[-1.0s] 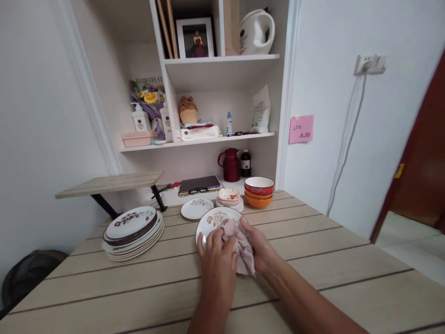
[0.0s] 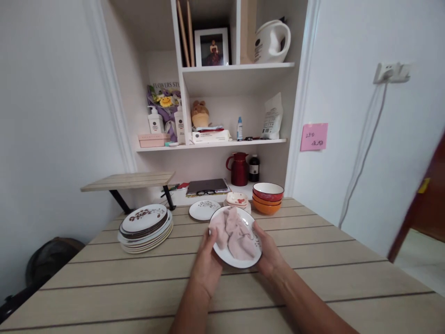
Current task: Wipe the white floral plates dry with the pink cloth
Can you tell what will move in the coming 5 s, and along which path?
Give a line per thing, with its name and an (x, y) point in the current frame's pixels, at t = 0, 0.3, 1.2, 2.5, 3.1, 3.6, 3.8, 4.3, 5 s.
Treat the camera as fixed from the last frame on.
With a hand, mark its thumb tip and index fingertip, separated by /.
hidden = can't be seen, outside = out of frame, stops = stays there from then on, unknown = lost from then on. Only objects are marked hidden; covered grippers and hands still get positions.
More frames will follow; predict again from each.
white floral plate with dark rim: (236, 237) (231, 243) (230, 246) (236, 251) (237, 253) (237, 252) (239, 253) (238, 255) (238, 257)
pink cloth: (231, 238) (232, 241) (238, 246) (235, 236) (234, 237) (228, 256) (242, 242) (230, 251) (228, 251)
right hand: (249, 222)/(235, 226) (245, 225)/(242, 223) (242, 248)/(240, 243) (247, 241)/(239, 236) (240, 241)/(233, 222) (234, 252)/(219, 238) (244, 239)/(235, 229) (235, 247)/(224, 234) (234, 250)/(223, 230)

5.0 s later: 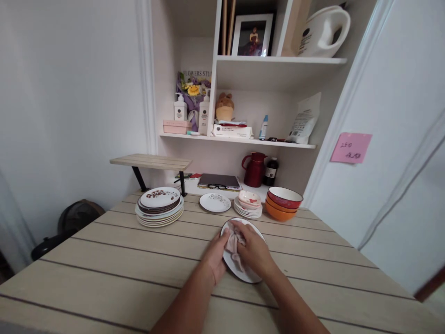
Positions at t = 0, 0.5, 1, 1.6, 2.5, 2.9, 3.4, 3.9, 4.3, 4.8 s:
white floral plate with dark rim: (243, 250) (244, 252) (248, 256) (249, 254) (247, 254) (243, 251) (244, 251) (240, 248) (240, 244) (236, 239)
pink cloth: (234, 243) (250, 262) (250, 245) (249, 243) (255, 252) (237, 242) (245, 268) (248, 248) (234, 253) (237, 238)
left hand: (231, 229)/(235, 226) (232, 230)/(236, 229) (235, 232)/(237, 230) (234, 231)/(238, 231) (233, 233)/(235, 231) (231, 231)/(234, 229) (230, 230)/(234, 230) (228, 231)/(231, 229) (227, 228)/(231, 225) (219, 226)/(230, 226)
right hand: (240, 243)/(231, 223) (251, 255)/(243, 249) (254, 241)/(249, 232) (251, 238)/(243, 222) (264, 251)/(256, 243) (246, 245)/(235, 227) (251, 265)/(242, 256) (257, 247)/(249, 236) (244, 254)/(234, 239) (260, 222)/(262, 207)

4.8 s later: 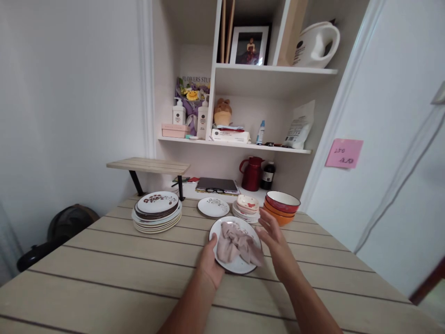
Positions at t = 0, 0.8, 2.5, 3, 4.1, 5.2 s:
white floral plate with dark rim: (236, 245) (240, 248) (244, 249) (244, 251) (237, 233) (243, 234)
pink cloth: (236, 244) (240, 254) (214, 240) (215, 234) (211, 238) (216, 233)
left hand: (218, 232)/(229, 232) (216, 227)/(213, 222) (212, 221)/(207, 215) (225, 229)/(223, 223) (221, 229)/(218, 227) (227, 229)/(221, 224)
right hand: (260, 228)/(261, 212) (249, 232)/(240, 237) (253, 231)/(249, 232) (252, 231)/(247, 232) (248, 231)/(246, 223) (256, 229)/(251, 226)

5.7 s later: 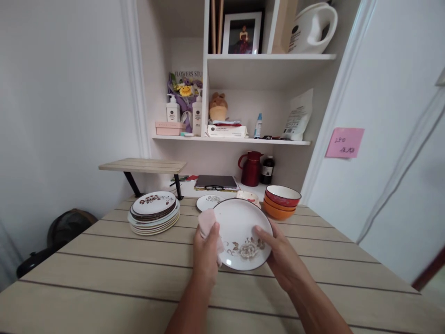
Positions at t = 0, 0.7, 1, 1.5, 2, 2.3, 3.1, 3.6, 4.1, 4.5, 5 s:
white floral plate with dark rim: (242, 235) (247, 238) (250, 229) (240, 231) (253, 247) (248, 247) (247, 229) (243, 242) (245, 230) (266, 225) (233, 251)
pink cloth: (209, 227) (211, 223) (214, 228) (206, 225) (236, 235) (225, 227) (212, 225) (209, 223) (215, 228) (207, 221) (234, 244)
left hand: (218, 223)/(213, 219) (222, 223)/(215, 214) (225, 224)/(221, 215) (220, 223)/(214, 217) (241, 238)/(242, 232) (236, 230)/(227, 221) (224, 224)/(218, 216) (220, 223)/(211, 213) (231, 227)/(225, 219) (218, 223)/(207, 215) (226, 228)/(206, 207)
right hand: (256, 226)/(257, 212) (259, 224)/(257, 215) (264, 224)/(263, 218) (253, 225)/(253, 215) (259, 231)/(258, 228) (257, 229)/(256, 226) (265, 224)/(267, 223) (255, 228)/(247, 221) (257, 225)/(251, 220) (277, 224)/(275, 219) (237, 240)/(231, 238)

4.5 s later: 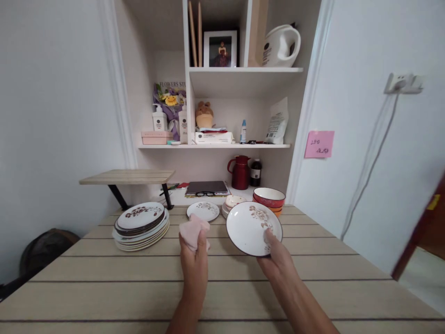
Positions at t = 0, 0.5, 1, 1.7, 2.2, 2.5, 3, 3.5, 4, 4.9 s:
white floral plate with dark rim: (254, 229) (222, 260) (229, 247) (220, 259) (216, 266) (226, 252) (223, 257) (215, 264) (223, 253) (221, 254)
pink cloth: (194, 231) (223, 252) (236, 256) (214, 245) (229, 256) (223, 255) (217, 244) (222, 246) (234, 255) (236, 248)
left hand: (204, 232)/(195, 225) (214, 237)/(194, 216) (230, 267)/(237, 246) (211, 245)/(218, 236) (222, 252)/(230, 243) (218, 253)/(221, 246) (209, 248)/(215, 234) (219, 250)/(227, 236) (228, 255)/(237, 243) (229, 259)/(248, 247)
right hand: (263, 227)/(262, 223) (225, 247)/(220, 246) (241, 235)/(228, 238) (233, 236)/(220, 242) (229, 239)/(221, 247) (239, 235)/(228, 240) (234, 237)/(223, 242) (228, 239)/(220, 245) (237, 234)/(226, 240) (237, 230)/(222, 237)

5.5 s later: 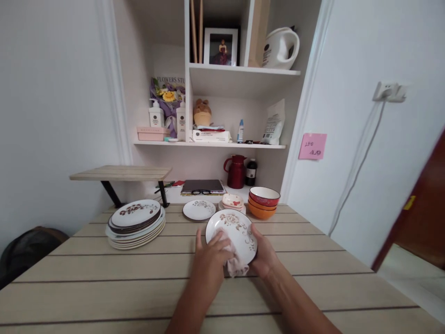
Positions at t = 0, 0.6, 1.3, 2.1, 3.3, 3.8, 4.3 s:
white floral plate with dark rim: (232, 239) (225, 244) (214, 253) (233, 235) (227, 241) (230, 240) (234, 236)
pink cloth: (233, 259) (222, 243) (229, 241) (233, 250) (219, 240) (225, 244) (230, 240)
left hand: (222, 259)/(239, 261) (217, 250)/(222, 230) (235, 253)/(236, 230) (217, 239)/(219, 221) (224, 249)/(232, 245) (234, 257)/(231, 250) (229, 269)/(233, 240)
right hand: (247, 224)/(232, 225) (240, 228)/(226, 230) (229, 233)/(219, 232) (250, 221)/(233, 222) (242, 227)/(230, 229) (243, 224)/(231, 226) (248, 223)/(234, 222)

